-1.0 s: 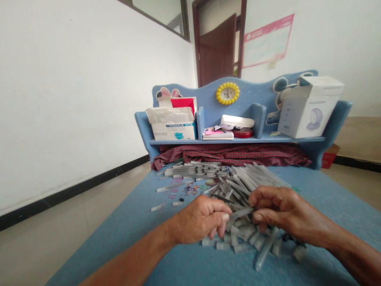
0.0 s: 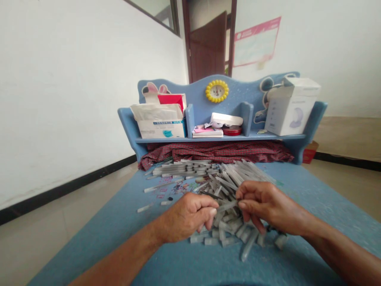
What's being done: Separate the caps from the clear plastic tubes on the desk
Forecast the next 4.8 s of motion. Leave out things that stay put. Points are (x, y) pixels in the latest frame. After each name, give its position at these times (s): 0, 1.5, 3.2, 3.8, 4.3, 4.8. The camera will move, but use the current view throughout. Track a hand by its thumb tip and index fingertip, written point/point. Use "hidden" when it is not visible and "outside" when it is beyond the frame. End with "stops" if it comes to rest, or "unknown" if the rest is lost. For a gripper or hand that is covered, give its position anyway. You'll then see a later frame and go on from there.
clear plastic tube: (227, 206) (203, 186) (264, 202) (232, 186) hidden hidden
small black cap: (239, 201) (244, 186) hidden hidden hidden hidden
left hand: (216, 212)/(219, 219) (199, 196)/(200, 195) (155, 254)/(142, 277) (187, 256)/(182, 243) (173, 185)/(169, 191) (214, 201)/(213, 205)
right hand: (234, 204)/(238, 206) (243, 192)/(241, 193) (283, 215)/(285, 217) (238, 186)/(250, 190) (246, 189)/(249, 192) (242, 189)/(252, 205)

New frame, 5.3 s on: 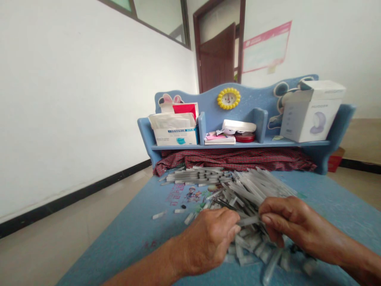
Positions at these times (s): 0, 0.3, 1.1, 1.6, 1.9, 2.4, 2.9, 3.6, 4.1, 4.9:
clear plastic tube: (249, 221) (247, 228) (246, 219) (245, 215) (246, 216) (245, 217) (203, 191) (213, 196) (211, 196) (206, 199)
small black cap: hidden hidden hidden (260, 211) (260, 211) (261, 208) (282, 178) (287, 216) hidden hidden
left hand: (237, 230)/(238, 237) (235, 234)/(236, 242) (232, 224)/(233, 232) (232, 222)/(232, 235) (233, 221)/(233, 235) (233, 223)/(232, 236) (202, 196)/(196, 199) (210, 205)/(206, 205) (205, 205)/(202, 206) (197, 209)/(198, 211)
right hand: (260, 217)/(273, 238) (261, 226)/(267, 241) (258, 214)/(269, 231) (256, 222)/(255, 216) (255, 221)/(255, 217) (260, 216)/(261, 211) (278, 183)/(281, 181) (293, 218)/(290, 225) (293, 221)/(289, 226) (272, 210)/(281, 219)

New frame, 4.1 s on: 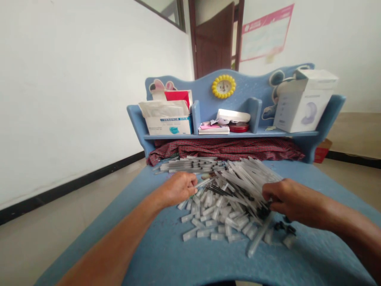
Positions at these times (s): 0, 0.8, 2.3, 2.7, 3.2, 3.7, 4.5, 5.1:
clear plastic tube: (202, 184) (198, 187) (261, 200) (236, 191) hidden hidden hidden hidden
clear plastic tube: hidden hidden hidden hidden hidden hidden (235, 197) (234, 206)
left hand: (196, 192)/(194, 194) (189, 197)/(190, 198) (163, 247)/(152, 267) (180, 226)/(179, 225) (178, 175)/(179, 178) (187, 175)/(190, 175) (224, 201)/(225, 204) (223, 212)/(226, 214)
right hand: (278, 204)/(274, 208) (259, 195)/(266, 203) (269, 209)/(282, 215) (243, 194)/(254, 198) (248, 190)/(257, 197) (250, 185)/(257, 194) (243, 194)/(256, 210) (239, 209)/(257, 228)

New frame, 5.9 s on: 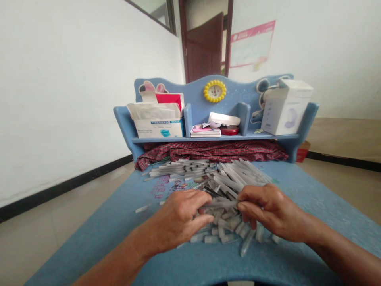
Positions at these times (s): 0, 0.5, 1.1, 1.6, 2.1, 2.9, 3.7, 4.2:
clear plastic tube: (223, 205) (224, 223) (222, 217) (221, 218) (221, 217) (221, 217) (221, 213) (222, 209)
small black cap: hidden hidden (241, 213) (241, 214) (240, 212) (239, 213) (244, 202) (246, 196)
left hand: (212, 217)/(212, 213) (209, 234)/(199, 242) (208, 225)/(205, 241) (206, 225)/(202, 242) (207, 222)/(202, 240) (208, 222)/(201, 239) (207, 218)/(201, 236) (207, 214)/(201, 228)
right hand: (238, 209)/(244, 220) (247, 229)/(244, 230) (241, 223)/(241, 223) (239, 224)/(240, 223) (238, 224)/(237, 223) (237, 223)/(238, 216) (241, 212)/(245, 209) (244, 203)/(247, 197)

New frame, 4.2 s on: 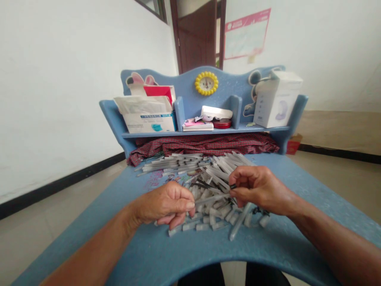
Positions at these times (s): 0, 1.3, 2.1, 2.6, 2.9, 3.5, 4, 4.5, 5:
clear plastic tube: (211, 199) (201, 181) (210, 234) (220, 188) (224, 173) hidden hidden hidden hidden
clear plastic tube: hidden hidden hidden hidden hidden hidden hidden (215, 175) (217, 190)
small black cap: (233, 187) (250, 182) hidden hidden hidden hidden hidden hidden hidden
left hand: (195, 205)/(191, 218) (197, 191)/(191, 196) (187, 253)/(178, 267) (163, 242)/(161, 254) (176, 218)/(175, 222) (171, 176)/(171, 178) (166, 175)/(167, 177) (196, 183)/(198, 188) (204, 197)/(202, 208)
right hand: (231, 193)/(234, 187) (251, 182)/(251, 185) (237, 246)/(253, 254) unknown

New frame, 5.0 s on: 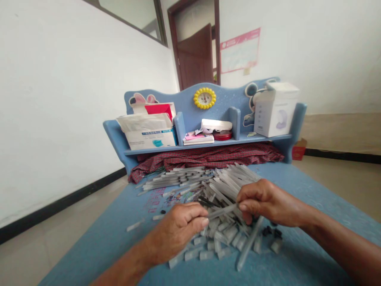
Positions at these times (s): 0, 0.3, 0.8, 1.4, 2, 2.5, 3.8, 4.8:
clear plastic tube: (222, 211) (221, 216) (218, 214) (218, 212) (217, 210) (214, 207) (201, 195) (221, 258)
small black cap: hidden hidden (238, 209) (237, 205) (234, 204) (238, 198) (261, 198) hidden
left hand: (208, 219)/(207, 232) (205, 224)/(202, 237) (202, 221)/(200, 233) (202, 218)/(199, 231) (203, 216)/(199, 230) (201, 214)/(199, 228) (193, 201)/(189, 207) (204, 275)/outside
right hand: (237, 207)/(247, 220) (238, 216)/(247, 225) (238, 220)/(246, 225) (234, 210)/(242, 215) (231, 206)/(240, 211) (234, 206)/(240, 202) (271, 201)/(265, 204) (245, 270)/(259, 277)

